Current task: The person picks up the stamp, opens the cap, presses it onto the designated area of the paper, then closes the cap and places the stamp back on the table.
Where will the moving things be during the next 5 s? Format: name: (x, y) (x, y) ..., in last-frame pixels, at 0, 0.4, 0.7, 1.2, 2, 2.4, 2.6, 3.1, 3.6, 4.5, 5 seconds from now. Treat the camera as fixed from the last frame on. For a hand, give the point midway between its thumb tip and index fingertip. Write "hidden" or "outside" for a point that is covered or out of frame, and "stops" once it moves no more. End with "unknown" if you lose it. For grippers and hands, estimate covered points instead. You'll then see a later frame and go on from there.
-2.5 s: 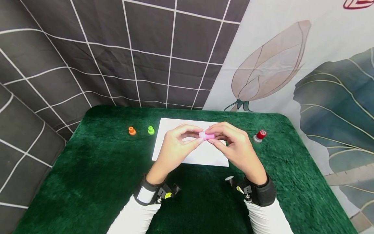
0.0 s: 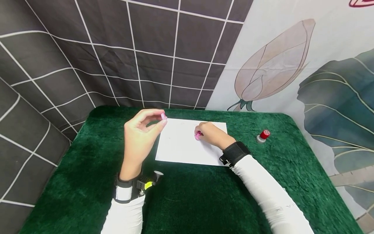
pink stamp: (199, 135) (198, 136) (198, 136) (197, 136) (209, 126) (206, 131) (205, 131) (204, 134) (199, 136) (154, 138) (135, 141)
pink stamp cap: (164, 117) (165, 117) (167, 118) (171, 119) (183, 125) (194, 131) (197, 132) (197, 133) (194, 137) (152, 141) (135, 144)
left hand: (166, 116) (167, 117) (170, 119) (174, 119) (187, 126) (198, 132) (200, 133) (200, 130) (201, 134) (157, 138) (138, 142)
right hand: (199, 137) (200, 136) (200, 136) (201, 136) (211, 127) (210, 131) (209, 132) (206, 135) (200, 136) (219, 134) (234, 136)

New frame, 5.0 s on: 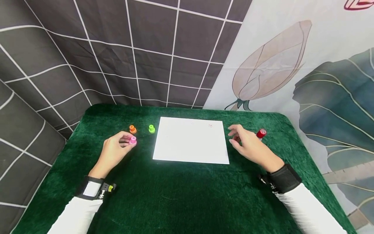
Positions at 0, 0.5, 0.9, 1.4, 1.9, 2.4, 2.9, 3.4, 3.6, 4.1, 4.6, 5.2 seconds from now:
red and grey stamp: (261, 133) (261, 133) (261, 134) (261, 134) (260, 134) (255, 130) (236, 123) (219, 124) (215, 126) (212, 128) stops
grey stamp cap: hidden hidden hidden (257, 138) (256, 138) (248, 133) (227, 124) (209, 126) (204, 127) (201, 129) stops
left hand: (135, 141) (129, 143) (130, 142) (132, 137) (149, 142) (167, 143) (183, 132) (198, 126) (205, 128) (207, 130) (205, 130) (204, 130)
right hand: (232, 135) (241, 138) (250, 132) (260, 133) (260, 135) (257, 130) (239, 123) (222, 126) (217, 128) (214, 130) stops

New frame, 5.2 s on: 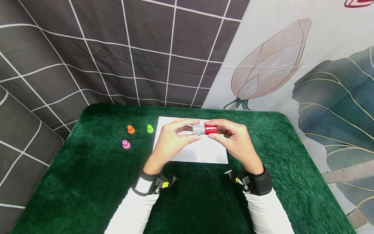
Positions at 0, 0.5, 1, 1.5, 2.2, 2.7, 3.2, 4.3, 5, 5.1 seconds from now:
red and grey stamp: (208, 130) (208, 130) (212, 126) (226, 121) (217, 128) (213, 132) stops
grey stamp cap: (196, 130) (196, 130) (184, 124) (171, 118) (170, 118) (171, 119) (171, 119) (174, 120) stops
right hand: (212, 130) (212, 130) (220, 127) (231, 122) (219, 127) (215, 132) (213, 133) stops

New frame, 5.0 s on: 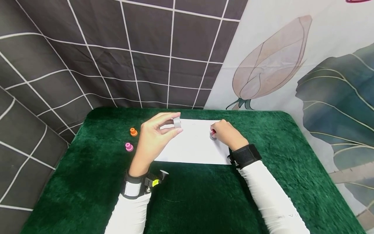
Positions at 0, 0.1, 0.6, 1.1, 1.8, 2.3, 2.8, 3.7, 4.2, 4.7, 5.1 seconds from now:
red and grey stamp: (213, 134) (213, 134) (213, 134) (214, 134) (223, 123) (221, 125) (215, 130) (209, 132) (206, 132) (196, 139) (189, 139)
grey stamp cap: (177, 122) (177, 122) (176, 122) (178, 123) (178, 123) (186, 126) (193, 131) (196, 133) (193, 133) (191, 147) (183, 144)
left hand: (183, 122) (183, 122) (182, 122) (183, 123) (184, 123) (192, 127) (199, 132) (202, 133) (202, 134) (200, 138) (191, 142)
right hand: (215, 135) (215, 135) (215, 135) (215, 136) (224, 124) (225, 125) (219, 131) (211, 133) (207, 134) (197, 140) (193, 140)

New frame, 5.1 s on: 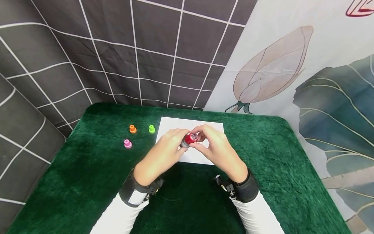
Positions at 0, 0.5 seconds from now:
red and grey stamp: (191, 138) (161, 130)
grey stamp cap: (185, 144) (160, 136)
left hand: (192, 142) (166, 135)
right hand: (194, 140) (204, 139)

